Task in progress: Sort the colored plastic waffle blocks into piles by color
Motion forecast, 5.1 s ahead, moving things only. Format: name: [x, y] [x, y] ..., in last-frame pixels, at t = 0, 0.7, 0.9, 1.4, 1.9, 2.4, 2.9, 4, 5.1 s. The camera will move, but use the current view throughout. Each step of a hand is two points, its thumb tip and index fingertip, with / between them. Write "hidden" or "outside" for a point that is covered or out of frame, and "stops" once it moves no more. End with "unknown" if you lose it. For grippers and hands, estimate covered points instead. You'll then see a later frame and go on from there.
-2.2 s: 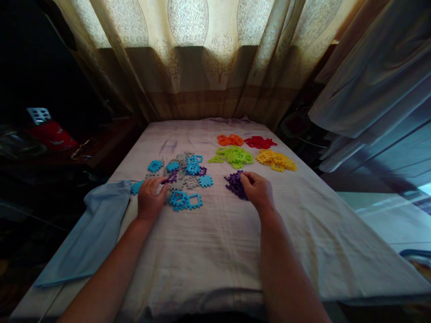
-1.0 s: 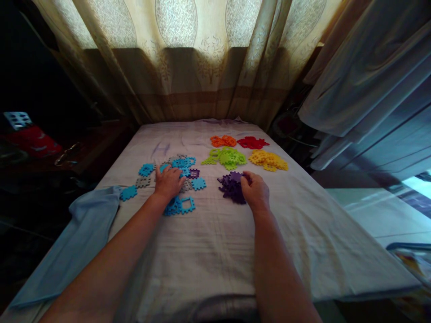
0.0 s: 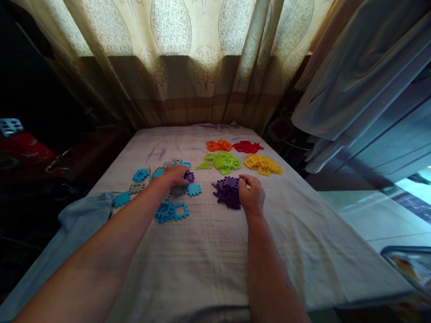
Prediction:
pile of purple blocks: [228, 192] [228, 190] [234, 192] [258, 190] [272, 191] [267, 191] stops
blue square frame block: [181, 212] [181, 212] [181, 212] [181, 212] [181, 212] [181, 212] [164, 191] [165, 187] [192, 187]
solid blue block: [194, 189] [194, 189] [194, 189] [194, 189] [194, 189] [187, 189] [179, 185] stops
left hand: [187, 182]/[189, 174] [203, 196]/[204, 184] [188, 200]/[191, 191] [183, 199]/[187, 192] [184, 200]/[188, 191] [174, 215]/[167, 195] [165, 195]/[160, 184] [163, 194]/[165, 193] [192, 196]/[192, 195]
right hand: [242, 180]/[238, 177] [214, 190]/[214, 181] [207, 192]/[209, 188] [235, 186]/[235, 183] [247, 183]/[249, 180] [184, 208]/[187, 192] [185, 187]/[184, 180] [226, 167]/[225, 167] [223, 167]/[220, 167]

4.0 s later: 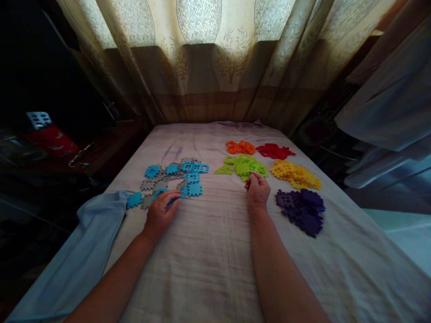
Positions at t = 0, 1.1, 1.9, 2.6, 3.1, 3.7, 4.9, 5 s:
blue square frame block: [181, 192] [211, 196] [220, 199] [220, 199] [220, 199] [220, 199] [220, 199] hidden
blue lattice block: [179, 217] [179, 217] [169, 188] [177, 186] [178, 185] [219, 197] [219, 197] hidden
blue square frame block: hidden hidden hidden hidden hidden [171, 187] [208, 195] [216, 197]
left hand: [179, 200]/[180, 198] [210, 205]/[210, 203] [172, 191]/[171, 179] [171, 193]/[172, 178] [173, 191]/[173, 181] [213, 206]/[213, 192] [206, 203]/[206, 187] [213, 207]/[214, 190]

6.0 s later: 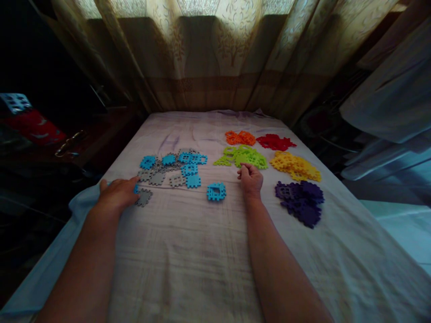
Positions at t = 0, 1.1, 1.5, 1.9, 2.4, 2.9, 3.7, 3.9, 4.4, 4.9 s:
solid blue block: hidden [144, 188] [153, 184] [219, 189] [219, 188] [219, 188] [219, 188] hidden hidden hidden
solid blue block: [193, 181] [193, 181] [193, 181] [194, 181] [195, 181] [194, 181] [205, 186] [205, 187] [220, 180] [223, 179]
right hand: [243, 166]/[239, 165] [243, 166]/[238, 165] [242, 166]/[238, 165] [242, 165]/[237, 165] [241, 166]/[237, 164] [241, 166]/[236, 165] [217, 174]/[216, 168] [201, 193]/[200, 180] [218, 184]/[217, 177] [220, 182]/[220, 176]

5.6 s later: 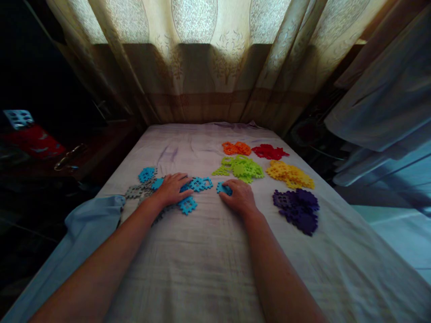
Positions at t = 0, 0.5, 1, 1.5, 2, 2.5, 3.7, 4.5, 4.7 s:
solid blue block: [224, 188] [240, 195] hidden hidden hidden hidden hidden hidden hidden
blue lattice block: [188, 205] [188, 205] [188, 205] [188, 205] [188, 205] [188, 205] [192, 205] [232, 191] hidden
blue lattice block: [197, 185] [200, 185] [208, 182] [228, 189] hidden hidden hidden hidden hidden
blue square frame block: [206, 183] [206, 183] [206, 183] [206, 183] [206, 184] [208, 187] [215, 191] stops
left hand: [191, 190]/[192, 180] [175, 201]/[177, 192] stops
right hand: [222, 192]/[222, 186] [202, 192]/[203, 185] [208, 187]/[210, 179] [231, 191]/[230, 184] [210, 188]/[209, 181] [207, 193]/[207, 190] [193, 209]/[196, 199] [228, 188]/[227, 185] [217, 188]/[217, 187]

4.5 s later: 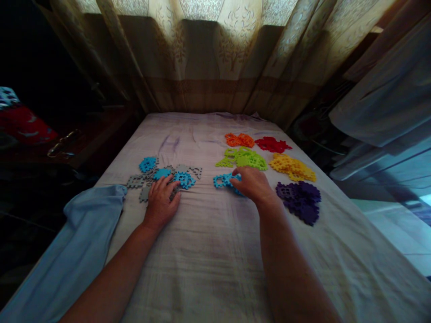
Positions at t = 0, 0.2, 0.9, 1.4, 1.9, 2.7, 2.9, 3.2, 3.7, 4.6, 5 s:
blue lattice block: [185, 180] [185, 180] [193, 188] [244, 176] hidden hidden hidden hidden hidden hidden hidden
blue square frame block: hidden hidden [186, 182] [186, 182] [186, 182] [187, 183] [188, 184] [193, 189] [226, 180] hidden hidden
solid blue block: [162, 174] [162, 174] [162, 174] [162, 174] [163, 175] [167, 179] [167, 179] [169, 182] [169, 181] [218, 193] [217, 196]
left hand: [178, 192]/[180, 184] [179, 194]/[181, 185] [181, 195]/[185, 187] [176, 191]/[178, 183] [162, 183]/[162, 174] [168, 188]/[167, 181] [168, 188]/[165, 176] [169, 189]/[168, 178] [166, 185]/[168, 178] [218, 193]/[220, 183] [179, 172]/[179, 164]
right hand: [233, 179]/[232, 176] [221, 179]/[221, 178] [195, 194]/[196, 187] [242, 180]/[243, 171] [240, 177]/[239, 172] [184, 194]/[186, 181] [186, 194]/[188, 186] [193, 195]/[193, 192] [228, 187]/[226, 185] [237, 177]/[236, 175] [237, 176]/[235, 174]

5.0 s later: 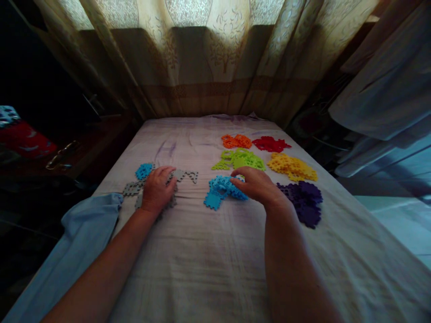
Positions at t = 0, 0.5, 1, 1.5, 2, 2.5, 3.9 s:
blue waffle block: [144, 171] [144, 168] [141, 171] [173, 177] [213, 199] [213, 199] hidden
blue waffle block: hidden hidden hidden [146, 169] [146, 169] [141, 167] [206, 194]
left hand: [174, 177]/[174, 169] [150, 169]/[137, 163] [139, 171]/[137, 167] [174, 171]/[172, 166] [204, 188]/[207, 182] [148, 169]/[137, 165] [193, 180]/[196, 173]
right hand: [232, 179]/[231, 177] [231, 180]/[230, 178] [232, 180]/[230, 177] [233, 178]/[232, 176] [234, 178]/[232, 175] [232, 180]/[230, 177] [220, 200]/[228, 175]

